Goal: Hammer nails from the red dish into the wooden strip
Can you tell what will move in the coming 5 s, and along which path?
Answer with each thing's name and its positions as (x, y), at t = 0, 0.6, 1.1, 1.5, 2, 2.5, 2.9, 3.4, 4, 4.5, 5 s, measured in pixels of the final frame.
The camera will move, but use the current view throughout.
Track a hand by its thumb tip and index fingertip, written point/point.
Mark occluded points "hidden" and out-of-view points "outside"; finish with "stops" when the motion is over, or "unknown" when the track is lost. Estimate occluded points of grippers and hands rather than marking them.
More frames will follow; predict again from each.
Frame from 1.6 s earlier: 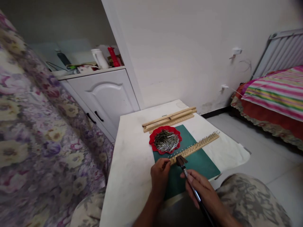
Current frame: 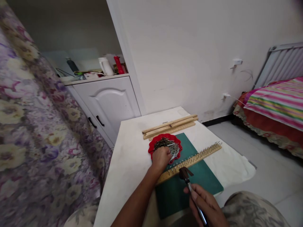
claw hammer with black handle: (192, 192) (192, 192) (193, 192) (192, 192) (190, 192) (192, 192) (192, 192) (194, 195) (196, 202) (193, 206) (197, 199)
steel nail: hidden hidden hidden hidden hidden hidden hidden (173, 178) (181, 205) (179, 207) (165, 173)
left hand: (169, 155)/(170, 156) (169, 155)/(168, 157) (161, 160)/(161, 164) (152, 157)/(155, 159) (153, 153)/(156, 152) (161, 157)/(162, 159) (161, 157)/(162, 158) (175, 184)/(176, 177) (177, 199)/(176, 201) (175, 205)/(179, 209) (165, 172)/(166, 174)
right hand: (191, 189)/(186, 194) (191, 189)/(185, 192) (191, 188)/(186, 190) (191, 189)/(187, 193) (190, 190)/(186, 193) (191, 191)/(187, 194) (190, 189)/(186, 192) (186, 192)/(186, 189) (186, 200)/(187, 196) (184, 203)/(184, 199) (194, 191)/(188, 191)

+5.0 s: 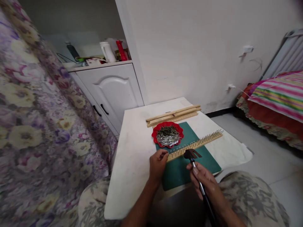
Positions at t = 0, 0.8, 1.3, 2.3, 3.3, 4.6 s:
claw hammer with black handle: (197, 173) (191, 174) (177, 169) (196, 151) (193, 158) (192, 162)
steel nail: hidden hidden hidden hidden (178, 151) (171, 155)
left hand: (168, 154)/(169, 156) (168, 156)/(170, 156) (167, 157)/(169, 160) (170, 136)/(173, 133) (173, 152)/(175, 156) (168, 157)/(169, 157)
right hand: (194, 167)/(189, 168) (188, 165)/(182, 168) (171, 157)/(170, 162) (193, 143)/(189, 146) (183, 152)/(185, 151) (185, 155)/(184, 156)

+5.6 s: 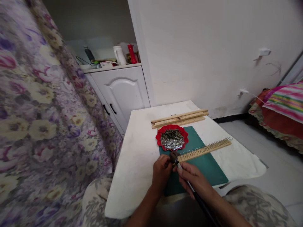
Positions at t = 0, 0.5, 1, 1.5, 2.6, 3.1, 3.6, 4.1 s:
claw hammer with black handle: (184, 175) (187, 173) (193, 167) (193, 166) (192, 167) (194, 167) (192, 167) (182, 172)
steel nail: hidden hidden hidden (166, 142) (178, 160) (164, 158) (168, 160) (168, 160)
left hand: (170, 165)/(172, 166) (169, 163)/(171, 162) (164, 143)/(166, 144) (164, 143)/(165, 146) (178, 163)/(177, 162) (164, 159)/(164, 160) (167, 159)/(169, 160) (167, 160)/(169, 161)
right hand: (178, 167)/(177, 174) (182, 166)/(179, 169) (189, 159)/(185, 163) (187, 159)/(184, 162) (183, 161)/(184, 159) (187, 159)/(186, 161) (185, 160)/(185, 163) (179, 163)/(175, 167)

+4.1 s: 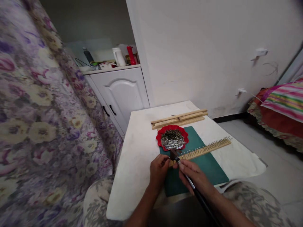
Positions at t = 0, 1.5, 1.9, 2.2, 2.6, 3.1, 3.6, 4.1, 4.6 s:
claw hammer with black handle: (184, 172) (190, 168) (189, 167) (189, 167) (190, 168) (192, 178) (194, 179) (192, 179) (184, 179)
steel nail: hidden hidden hidden hidden (165, 151) (166, 154) (167, 157) (168, 160) (170, 162)
left hand: (168, 160)/(170, 161) (167, 145)/(169, 145) (168, 143)/(169, 145) (166, 142)/(168, 143) (161, 152)/(164, 154) (161, 167)/(165, 170) (167, 165)/(169, 169) (169, 162)/(169, 160) (169, 163)/(170, 165)
right hand: (180, 163)/(176, 167) (189, 161)/(183, 163) (188, 160)/(182, 163) (188, 160)/(182, 163) (188, 160)/(182, 163) (190, 170)/(185, 172) (192, 171)/(187, 174) (190, 170)/(183, 172) (181, 169)/(176, 172)

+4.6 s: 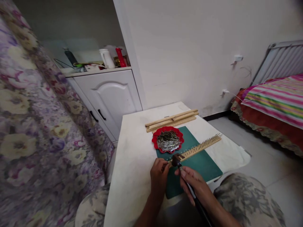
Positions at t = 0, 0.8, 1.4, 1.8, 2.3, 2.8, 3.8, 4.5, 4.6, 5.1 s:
claw hammer with black handle: (185, 178) (178, 177) (190, 169) (197, 165) (197, 165) (196, 167) (192, 176) (190, 177) (189, 177) (172, 176)
steel nail: hidden hidden hidden hidden hidden (162, 150) (167, 168) (164, 164) (164, 164) (162, 166)
left hand: (168, 165)/(169, 167) (167, 167)/(168, 170) (163, 166)/(165, 167) (168, 146)/(170, 146) (170, 144)/(170, 147) (162, 152)/(163, 154) (168, 169)/(168, 170) (163, 164)/(166, 165) (164, 164)/(166, 165) (162, 167)/(163, 170)
right hand: (182, 169)/(176, 173) (174, 169)/(170, 174) (188, 162)/(182, 165) (195, 158)/(189, 160) (196, 157)/(190, 160) (192, 162)/(189, 163) (185, 172)/(184, 171) (183, 174)/(182, 173) (183, 174)/(181, 173) (166, 169)/(166, 176)

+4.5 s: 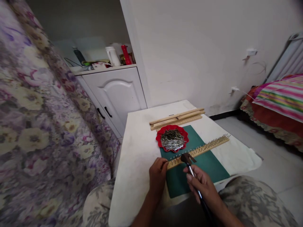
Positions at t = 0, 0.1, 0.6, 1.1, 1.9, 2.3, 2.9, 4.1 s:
claw hammer with black handle: (194, 177) (193, 177) (175, 176) (175, 176) (190, 172) (190, 172) (191, 174) (192, 184)
left hand: (167, 163)/(169, 164) (167, 163)/(169, 164) (165, 165)/(167, 168) (166, 166)/(168, 168) (164, 145)/(165, 146) (164, 144)/(165, 144) (164, 144)/(165, 144) (164, 168)/(166, 169)
right hand: (187, 174)/(186, 172) (187, 174)/(185, 173) (170, 168)/(169, 175) (170, 169)/(169, 175) (188, 166)/(183, 167) (187, 166)/(183, 168) (189, 166)/(183, 168) (186, 177)/(183, 177)

